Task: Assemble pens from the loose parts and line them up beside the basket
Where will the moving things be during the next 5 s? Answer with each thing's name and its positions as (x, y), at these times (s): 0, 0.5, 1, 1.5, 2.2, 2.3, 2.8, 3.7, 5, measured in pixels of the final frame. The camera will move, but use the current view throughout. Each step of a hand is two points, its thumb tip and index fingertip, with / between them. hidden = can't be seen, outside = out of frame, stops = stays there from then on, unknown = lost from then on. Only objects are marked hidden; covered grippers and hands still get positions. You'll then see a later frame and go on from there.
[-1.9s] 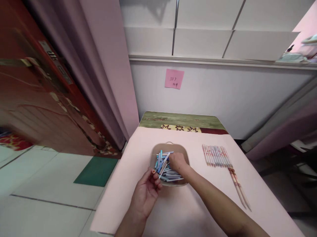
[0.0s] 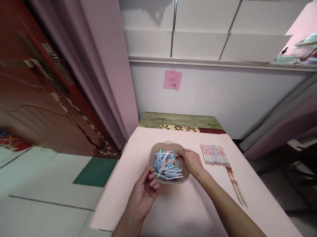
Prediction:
orange patterned pen barrel: (152, 170) (150, 171) (151, 171) (152, 170) (152, 170) (150, 170) (149, 171) (157, 174) (150, 169)
left hand: (150, 168)/(151, 171) (149, 168)/(150, 172) (150, 168)/(150, 173) (151, 168)/(151, 173) (150, 168)/(151, 172) (149, 168)/(150, 172) (147, 169)/(148, 173) (157, 174)/(157, 175) (151, 170)/(150, 170)
right hand: (180, 156)/(179, 158) (176, 159)/(175, 159) (177, 157)/(177, 158) (178, 153)/(179, 152) (173, 157)/(172, 159) (171, 158)/(170, 160) (169, 159)/(169, 160) (166, 164)/(165, 164) (176, 151)/(177, 156)

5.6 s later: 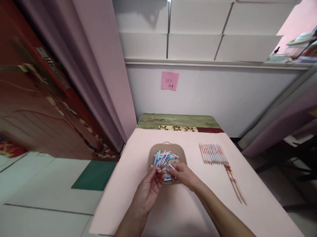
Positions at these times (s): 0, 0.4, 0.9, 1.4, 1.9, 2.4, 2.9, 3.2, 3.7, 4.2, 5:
orange patterned pen barrel: (156, 169) (147, 166) (152, 167) (153, 163) (148, 160) (152, 161) (146, 164) (146, 165) (145, 176) (155, 187) (146, 178)
white pen refill: (171, 166) (184, 157) hidden hidden hidden hidden hidden hidden hidden (167, 199) (165, 185)
peach pen tip section: hidden hidden hidden hidden (180, 152) (176, 156) (176, 157) (176, 158) (177, 159) (176, 194) (181, 191)
left hand: (156, 169)/(157, 168) (141, 167)/(142, 165) (148, 166)/(148, 165) (154, 164)/(153, 164) (148, 161)/(149, 160) (153, 161)/(154, 162) (146, 163)/(147, 164) (147, 164)/(148, 164) (144, 172)/(145, 176) (153, 184)/(153, 185) (144, 177)/(146, 176)
right hand: (167, 168)/(171, 177) (188, 159)/(187, 160) (172, 154)/(170, 155) (168, 156)/(169, 155) (183, 152)/(182, 153) (182, 157)/(181, 158) (172, 156)/(172, 155) (172, 156)/(172, 154) (172, 162)/(179, 168) (175, 198)/(177, 207) (187, 194)/(188, 199)

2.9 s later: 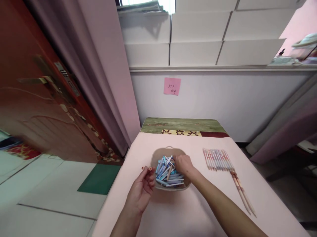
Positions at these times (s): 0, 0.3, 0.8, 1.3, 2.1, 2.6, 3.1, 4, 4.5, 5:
orange patterned pen barrel: (148, 169) (149, 169) (147, 180) (157, 192) (148, 182) (157, 184) (163, 190) (168, 195) (167, 194) (163, 194)
white pen refill: hidden hidden hidden (168, 205) (167, 190) (172, 192) (175, 195) hidden hidden hidden
peach pen tip section: (179, 162) (179, 163) (179, 165) (178, 200) (184, 198) (184, 201) (193, 209) (189, 207) (183, 204) (180, 202)
left hand: (149, 168)/(150, 168) (150, 168)/(150, 169) (146, 177)/(147, 180) (155, 189)/(155, 190) (146, 181)/(148, 181) (157, 185)/(156, 184) (164, 190)/(164, 188) (175, 197)/(174, 191) (172, 196)/(171, 191) (168, 194)/(168, 191)
right hand: (175, 161)/(175, 160) (175, 161)/(175, 159) (175, 167)/(182, 173) (177, 204)/(179, 214) (189, 201)/(191, 207) (183, 204)/(183, 202) (189, 211)/(189, 206) (189, 210)/(186, 206) (185, 208)/(182, 199) (186, 208)/(184, 209)

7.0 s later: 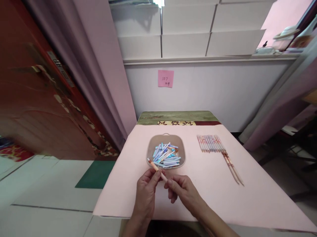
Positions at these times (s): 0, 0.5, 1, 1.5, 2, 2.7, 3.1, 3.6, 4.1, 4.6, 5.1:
orange patterned pen barrel: (154, 165) (171, 141) (192, 133) (187, 135) (183, 137) (181, 140) (183, 137) (221, 149) (225, 159) stops
peach pen tip section: (164, 178) (178, 151) (193, 143) (191, 144) (190, 145) (187, 145) (188, 146) (225, 160) (230, 169) (229, 166) (229, 166)
small orange pen topper: hidden hidden hidden hidden (180, 130) (178, 135) (181, 132) (219, 142) (223, 152) stops
left hand: (161, 171)/(163, 172) (177, 147)/(176, 149) unknown
right hand: (167, 180)/(165, 189) (179, 155)/(177, 158) (193, 143)/(190, 143) (190, 144)/(188, 144) (189, 148)/(186, 148) (186, 150)/(185, 148) (189, 147)/(187, 146) (225, 160)/(225, 160) (229, 167)/(230, 169) (228, 165)/(230, 167) (229, 165)/(234, 166)

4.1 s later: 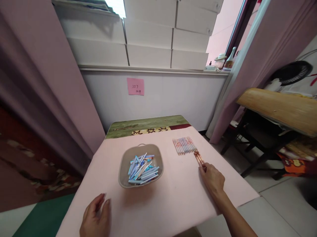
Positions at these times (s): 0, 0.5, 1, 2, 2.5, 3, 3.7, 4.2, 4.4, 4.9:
peach pen tip section: (203, 168) (202, 166) (202, 165) (207, 175) stops
peach pen barrel: hidden hidden hidden hidden hidden (148, 159) (152, 167) (143, 174) (138, 181) hidden
peach pen tip section: hidden hidden hidden (137, 185) (137, 185) (137, 185) (122, 193) (108, 199) (108, 201) (100, 210)
left hand: (108, 200)/(104, 196) (108, 201)/(106, 197) (109, 200)/(107, 197) (131, 212)/(132, 201) (114, 221)/(115, 214) (111, 214)/(111, 207) (134, 184)/(135, 184) (114, 201)/(113, 195) (113, 201)/(113, 200) (107, 208)/(106, 209)
right hand: (202, 167)/(203, 167) (201, 165)/(202, 166) (202, 164)/(205, 164) (155, 170)/(153, 169) (142, 169)/(144, 167) (152, 163)/(152, 164) (156, 167)/(155, 168) (145, 174)/(146, 175) (140, 179)/(141, 182) (139, 174)/(130, 175)

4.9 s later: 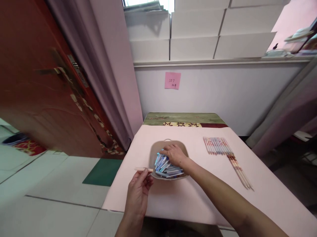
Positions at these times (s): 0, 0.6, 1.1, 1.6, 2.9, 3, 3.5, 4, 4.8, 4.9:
peach pen tip section: (144, 169) (144, 166) (144, 167) (145, 166) (139, 158) (139, 158) (143, 154) (145, 150) (146, 143) (145, 143)
left hand: (148, 170)/(147, 170) (149, 168)/(147, 166) (149, 168)/(148, 167) (150, 167)/(150, 166) (144, 159)/(144, 161) (144, 159)/(145, 160) (148, 155)/(149, 156) (149, 151)/(149, 152) (150, 143)/(150, 144) (149, 143)/(150, 144)
right hand: (169, 156)/(162, 154) (170, 154)/(170, 156) (169, 153)/(168, 153) (177, 146)/(176, 148) (174, 154)/(172, 150) (175, 153)/(173, 150) (174, 159)/(167, 158) (170, 162)/(165, 162) (165, 170)/(162, 172) (167, 164)/(165, 167)

